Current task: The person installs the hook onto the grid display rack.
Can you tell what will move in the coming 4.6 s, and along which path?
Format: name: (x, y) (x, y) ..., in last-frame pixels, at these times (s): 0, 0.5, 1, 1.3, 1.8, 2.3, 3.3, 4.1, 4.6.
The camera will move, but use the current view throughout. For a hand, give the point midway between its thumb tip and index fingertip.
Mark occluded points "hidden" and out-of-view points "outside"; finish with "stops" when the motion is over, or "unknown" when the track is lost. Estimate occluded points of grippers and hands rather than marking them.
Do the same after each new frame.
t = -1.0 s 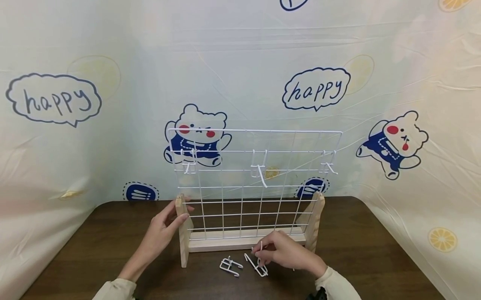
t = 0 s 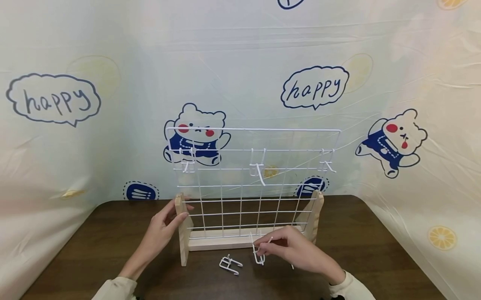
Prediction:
white wire hook: (259, 251) (266, 239) (277, 229) (285, 215) (296, 201) (294, 196) (289, 198) stops
right hand: (251, 247) (262, 239) (273, 230) (282, 218) (293, 205) (291, 202) (287, 219) (265, 257) (273, 258)

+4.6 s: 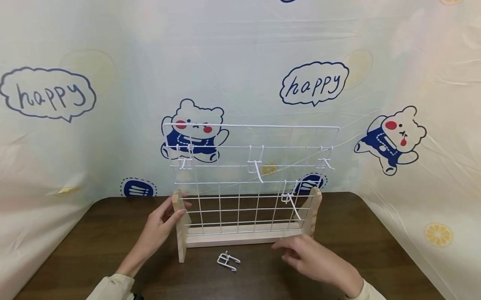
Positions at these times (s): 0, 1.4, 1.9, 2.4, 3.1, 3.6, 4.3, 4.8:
white wire hook: hidden (287, 246) (287, 246) (288, 249) (280, 261) (279, 262) (275, 257) (271, 261)
right hand: (271, 256) (278, 247) (280, 245) (279, 245) (272, 256) (269, 259) (267, 256) (261, 258)

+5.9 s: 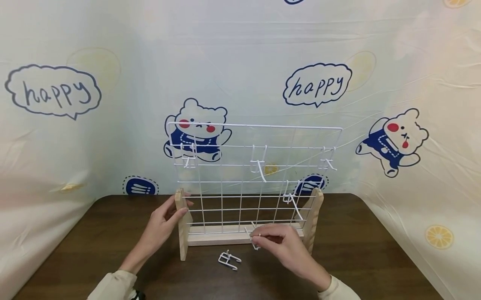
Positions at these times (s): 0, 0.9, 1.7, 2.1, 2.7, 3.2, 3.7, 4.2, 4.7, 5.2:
white wire hook: (253, 238) (251, 217) stops
white wire hook: (228, 259) (228, 259) (228, 259) (228, 259) (228, 259) (228, 259) (227, 260) (230, 276) (228, 281) (226, 281)
right hand: (245, 241) (241, 221) (237, 232) (237, 233) (232, 243) (223, 252) (217, 261) (221, 268) (222, 270) (219, 275)

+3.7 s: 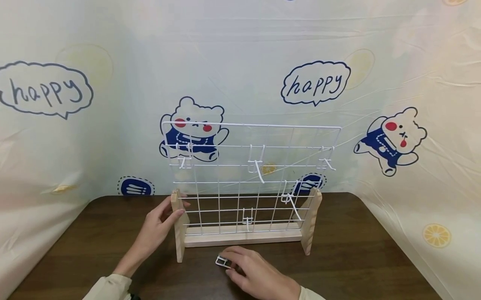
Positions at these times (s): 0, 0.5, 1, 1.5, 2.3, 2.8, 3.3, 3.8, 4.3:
white wire hook: (225, 262) (227, 278) (226, 284) (224, 284) (225, 283) (223, 284) (218, 284) (221, 270) (215, 249)
right hand: (215, 263) (219, 270) (219, 272) (216, 278) (214, 282) (213, 279) (212, 277) (212, 267) (206, 252)

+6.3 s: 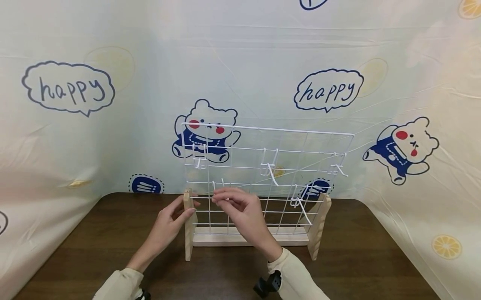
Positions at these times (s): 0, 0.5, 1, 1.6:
right hand: (208, 202) (204, 205) (203, 215) (209, 213)

